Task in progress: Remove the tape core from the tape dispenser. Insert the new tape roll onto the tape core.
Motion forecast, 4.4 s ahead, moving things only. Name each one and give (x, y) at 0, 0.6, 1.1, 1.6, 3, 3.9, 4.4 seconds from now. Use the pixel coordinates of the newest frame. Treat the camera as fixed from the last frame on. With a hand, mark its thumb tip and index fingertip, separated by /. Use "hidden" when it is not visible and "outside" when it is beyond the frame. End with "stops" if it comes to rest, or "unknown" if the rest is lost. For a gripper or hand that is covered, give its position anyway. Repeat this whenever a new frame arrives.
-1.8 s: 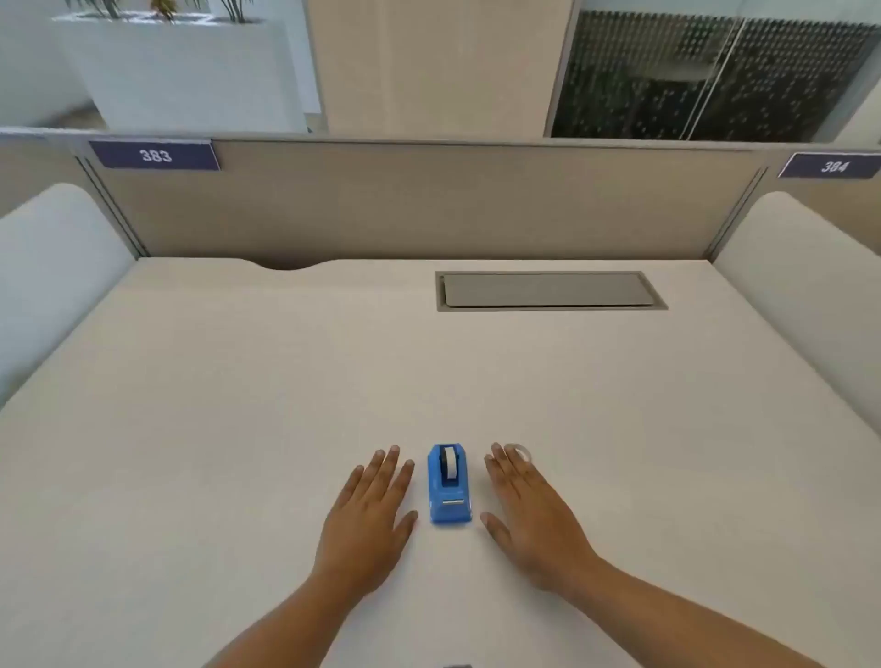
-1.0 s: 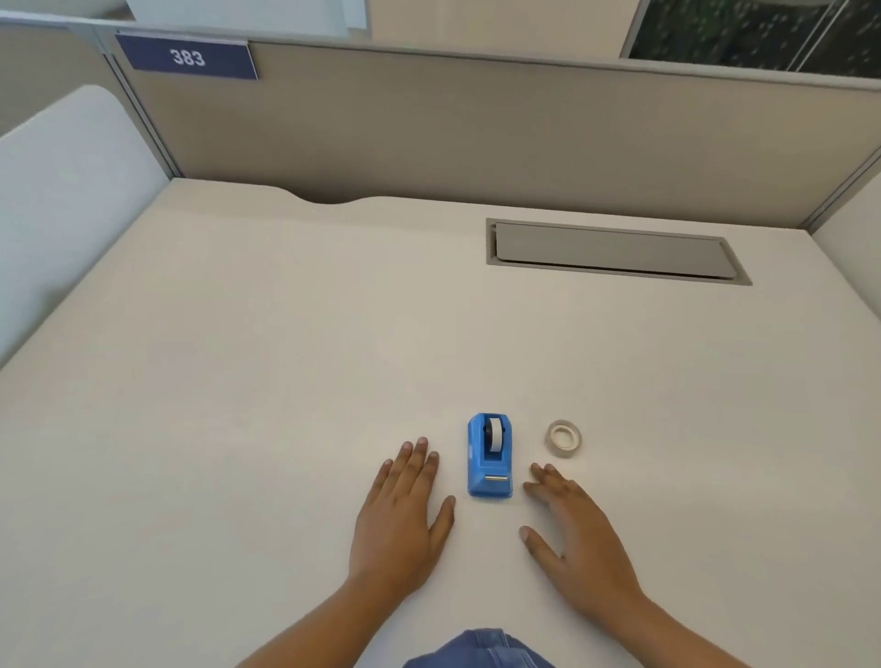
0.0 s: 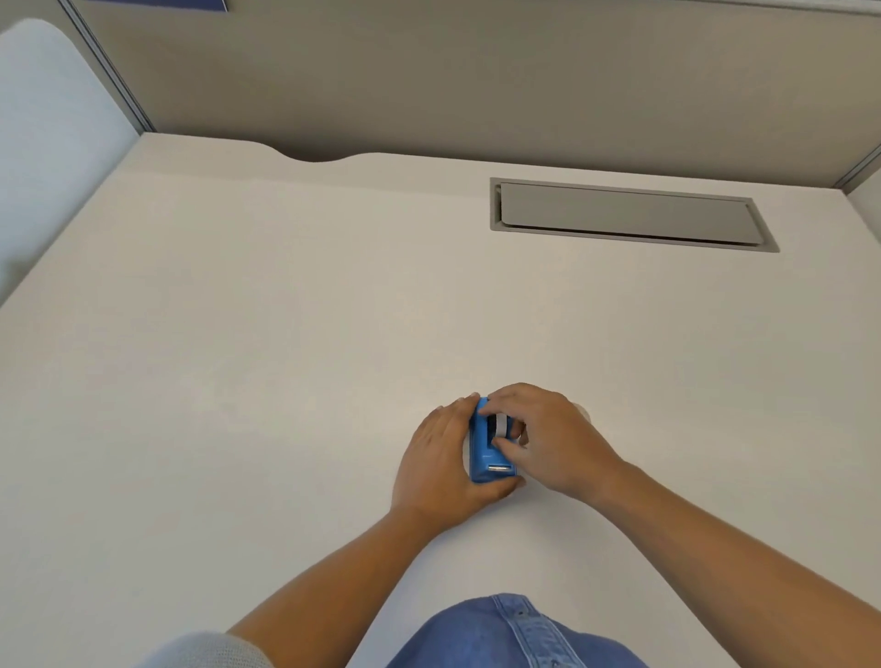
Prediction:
black tape core: (494, 426) (497, 423) (497, 417) (503, 379) (510, 476) (513, 458) (514, 451)
white tape roll: (501, 424) (501, 420) (500, 414) (515, 378) (567, 480) (556, 468) (554, 477)
left hand: (521, 474)/(481, 393) (524, 475)/(485, 396) (523, 471)/(484, 395) (526, 472)/(482, 392) (510, 486)/(512, 460) (512, 465)/(512, 446) (514, 458)/(515, 437)
right hand: (500, 439)/(478, 414) (500, 434)/(482, 415) (502, 428)/(480, 416) (512, 402)/(501, 385) (546, 481)/(552, 440) (543, 474)/(551, 445) (581, 445)/(563, 399)

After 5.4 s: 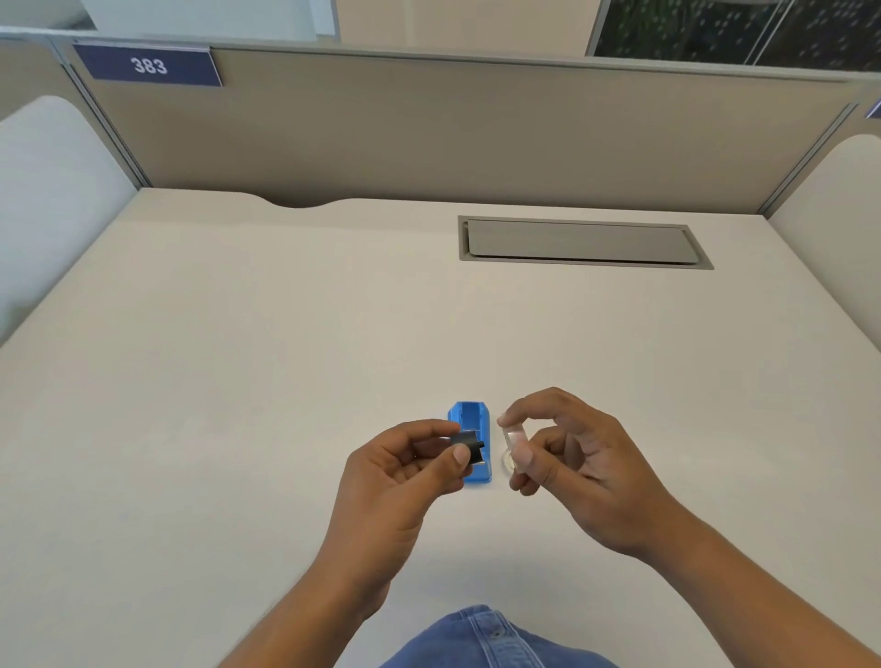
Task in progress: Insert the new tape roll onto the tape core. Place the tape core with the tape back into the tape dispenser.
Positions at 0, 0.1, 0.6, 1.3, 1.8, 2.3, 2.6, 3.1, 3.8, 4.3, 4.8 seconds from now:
black tape core: (468, 446) (473, 448) (490, 456) (488, 456) (493, 459) (489, 445) (491, 444) (478, 432) (471, 433) (469, 441) (470, 428)
clear beige tape roll: (515, 441) (512, 449) (513, 470) (499, 472) (486, 463) (472, 431) (475, 417) (470, 397) (474, 400) (473, 406) (472, 398)
left hand: (467, 454)/(467, 432) (471, 457)/(472, 433) (495, 479)/(492, 441) (478, 471)/(475, 445) (482, 456)/(483, 461) (464, 432)/(467, 442) (468, 431)/(473, 434) (461, 413)/(466, 412) (462, 408)/(463, 404) (474, 452)/(458, 386) (480, 460)/(461, 388)
right hand: (516, 443)/(504, 429) (516, 448)/(506, 436) (507, 468)/(501, 445) (496, 467)/(492, 438) (479, 479)/(479, 439) (504, 454)/(485, 406) (500, 437)/(495, 425) (489, 420)/(494, 409) (483, 420)/(482, 405) (473, 444)/(468, 400) (473, 426)/(463, 391)

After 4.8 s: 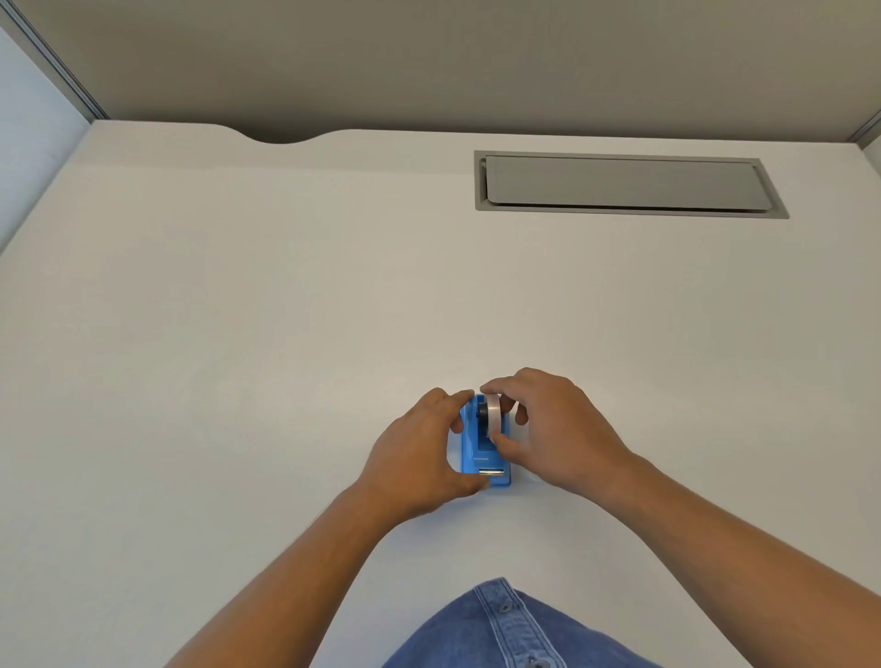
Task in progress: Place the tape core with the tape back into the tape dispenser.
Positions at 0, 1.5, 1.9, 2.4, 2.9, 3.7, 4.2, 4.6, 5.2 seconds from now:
clear beige tape roll: (493, 416) (490, 420) (489, 422) (488, 421) (491, 429) (489, 441) (488, 434) (491, 439) (490, 442)
left hand: (499, 473)/(477, 382) (500, 444)/(495, 398) (478, 433)/(490, 400) (488, 423)/(493, 404) (483, 422)/(492, 423) (482, 441)/(489, 442) (489, 462)/(498, 458) (494, 534)/(488, 405) (490, 497)/(475, 400)
right hand: (492, 431)/(479, 386) (486, 445)/(485, 384) (488, 446)/(483, 396) (482, 435)/(479, 394) (488, 442)/(480, 406) (489, 457)/(482, 442) (496, 467)/(489, 460) (498, 479)/(495, 482) (488, 521)/(487, 523)

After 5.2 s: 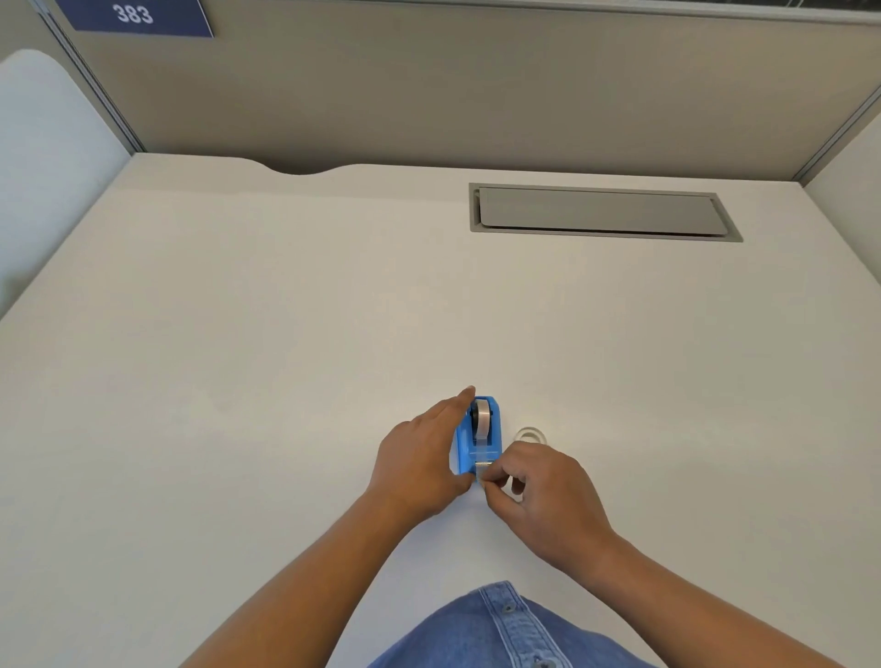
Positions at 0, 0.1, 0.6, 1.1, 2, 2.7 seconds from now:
right hand: (482, 482)/(481, 484) (481, 488)/(481, 488) (488, 501)/(490, 502) (489, 494)/(492, 489) (483, 467)/(509, 477) (481, 474)/(504, 472)

